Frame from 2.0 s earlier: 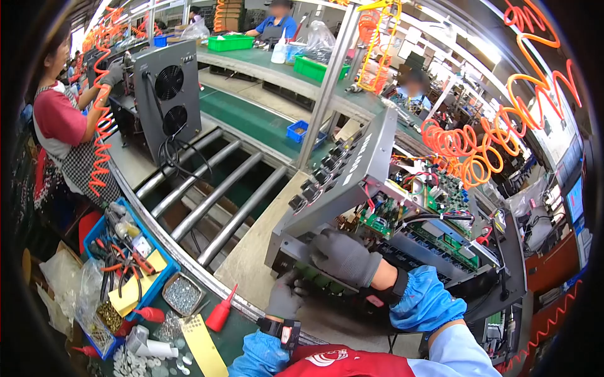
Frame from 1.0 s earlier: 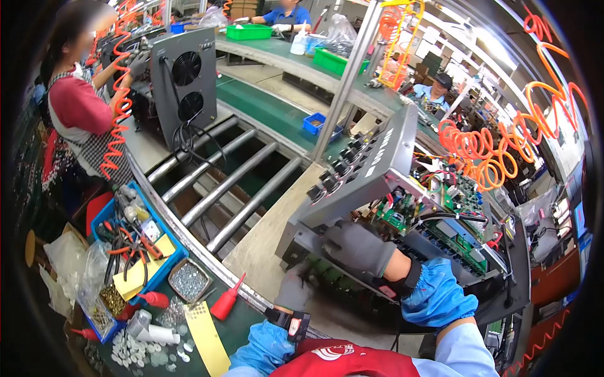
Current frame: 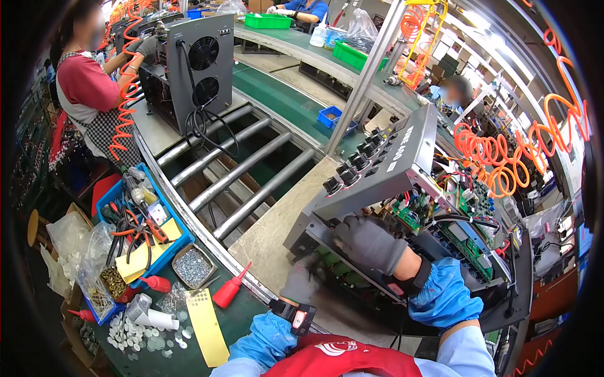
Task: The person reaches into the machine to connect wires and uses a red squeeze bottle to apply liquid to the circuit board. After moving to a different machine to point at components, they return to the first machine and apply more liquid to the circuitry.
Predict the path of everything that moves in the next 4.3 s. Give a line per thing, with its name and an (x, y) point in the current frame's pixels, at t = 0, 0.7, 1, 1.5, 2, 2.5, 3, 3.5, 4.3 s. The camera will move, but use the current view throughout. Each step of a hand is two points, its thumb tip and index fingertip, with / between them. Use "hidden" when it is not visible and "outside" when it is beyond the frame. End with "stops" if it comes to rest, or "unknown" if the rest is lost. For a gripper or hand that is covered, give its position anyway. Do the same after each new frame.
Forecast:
right hand: (345, 243)/(339, 232) (340, 243)/(336, 234) (341, 243)/(339, 237) (336, 240)/(345, 237) (342, 242)/(340, 236) (335, 242)/(344, 239) (349, 244)/(345, 236) (357, 246)/(345, 240) (356, 254)/(345, 250)

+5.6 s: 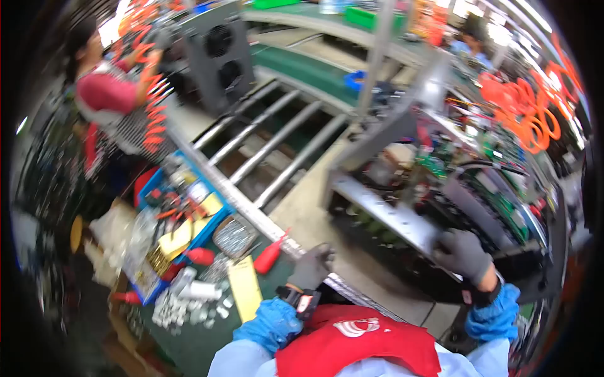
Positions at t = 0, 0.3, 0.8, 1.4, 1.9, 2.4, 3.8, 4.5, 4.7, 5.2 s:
left hand: (325, 246)/(329, 245) (291, 267)/(296, 268) (277, 291)/(279, 284) (382, 258)/(380, 254) (340, 311)/(343, 310) outside/(301, 374) (338, 305)/(338, 294) (329, 204)/(327, 198) (331, 230)/(325, 220) (349, 283)/(348, 272)
right hand: (439, 252)/(441, 248) (333, 273)/(334, 267) (252, 272)/(253, 265) (391, 316)/(388, 314) (446, 275)/(460, 261) (433, 279)/(441, 262) (439, 282)/(450, 269) (482, 311)/(497, 303) (452, 304)/(461, 301) (401, 268)/(402, 264)

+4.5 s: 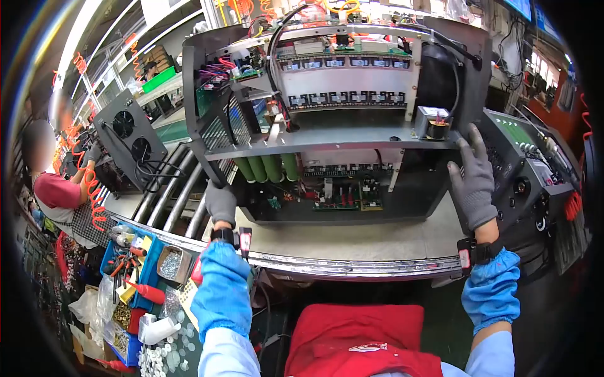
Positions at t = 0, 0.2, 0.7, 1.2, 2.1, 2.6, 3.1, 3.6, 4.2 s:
thin black wire with connector: hidden hidden hidden (330, 219) (322, 226) (322, 207) hidden hidden hidden
left hand: (225, 182)/(222, 179) (232, 200)/(224, 195) (284, 247)/(280, 240) (335, 235)/(334, 227) (321, 247)/(317, 223) (317, 218)/(316, 205) (310, 223)/(310, 205) (312, 231)/(309, 218) (309, 228)/(307, 220)
right hand: (457, 165)/(462, 138) (404, 181)/(407, 164) (332, 203)/(331, 200) (329, 218)/(332, 225) (318, 239)/(328, 241) (327, 196)/(334, 196) (316, 197)/(322, 188) (333, 198)/(336, 194) (334, 204)/(336, 199)

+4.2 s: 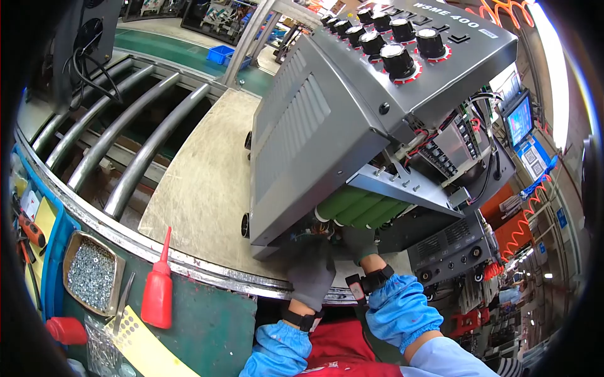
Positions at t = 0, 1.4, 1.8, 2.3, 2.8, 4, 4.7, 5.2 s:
left hand: (328, 254)/(326, 244) (333, 254)/(333, 250) (349, 257)/(350, 259) (347, 260)/(347, 247) (345, 251)/(345, 248) (351, 253)/(351, 250) (350, 246)/(345, 249) (345, 255)/(337, 247)
right hand: (336, 227)/(337, 221) (336, 230)/(336, 224) (338, 231)/(336, 223) (338, 232)/(338, 227) (338, 233)/(338, 228) (339, 229)/(338, 219) (342, 234)/(339, 226) (348, 232)/(344, 227)

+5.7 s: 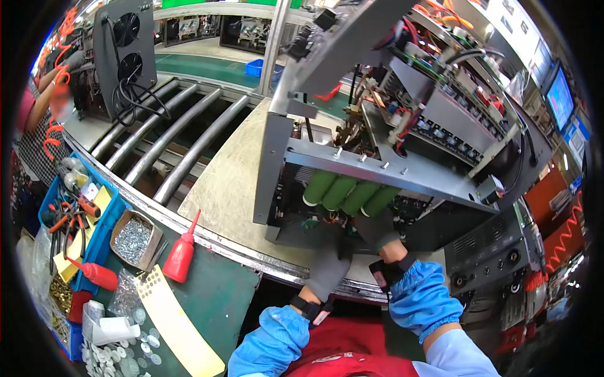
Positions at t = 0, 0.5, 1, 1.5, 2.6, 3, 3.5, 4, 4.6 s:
red squeeze bottle: (180, 255) (180, 255) (180, 255) (180, 255) (180, 255) (180, 255) (180, 255) (184, 248) (325, 267)
left hand: (347, 244)/(342, 233) (343, 233)/(341, 226) (343, 237)/(343, 228) (341, 235)/(343, 229) (339, 242)/(341, 217) (342, 246)/(342, 225) (297, 246)/(279, 231) (193, 267)/(170, 257) (331, 280)/(314, 264)
right hand: (353, 208)/(352, 200) (359, 216)/(362, 204) (359, 228)/(357, 224) (362, 232)/(356, 228) (356, 220)/(358, 215) (358, 228)/(357, 226) (373, 262)/(368, 255) (373, 273)/(370, 264) (376, 273)/(371, 265)

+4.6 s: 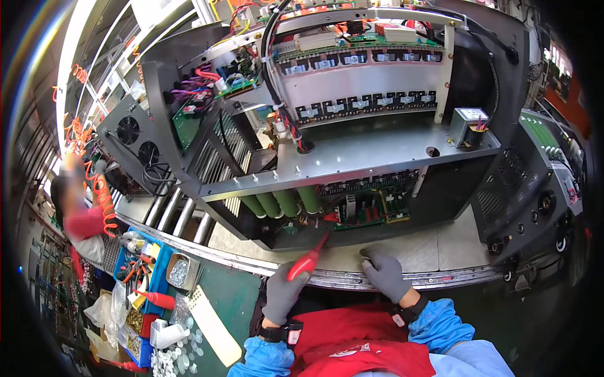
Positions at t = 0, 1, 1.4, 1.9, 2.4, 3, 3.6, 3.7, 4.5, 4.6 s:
red squeeze bottle: (305, 264) (310, 242) (307, 240) (314, 239) (306, 243) (307, 243) (306, 248) (306, 249) stops
left hand: (307, 275)/(297, 263) (309, 252)/(302, 242) (307, 249)/(298, 236) (315, 247)/(308, 233) (306, 253)/(298, 242) (305, 255)/(299, 244) (305, 259)/(299, 249) (304, 261)/(299, 251) stops

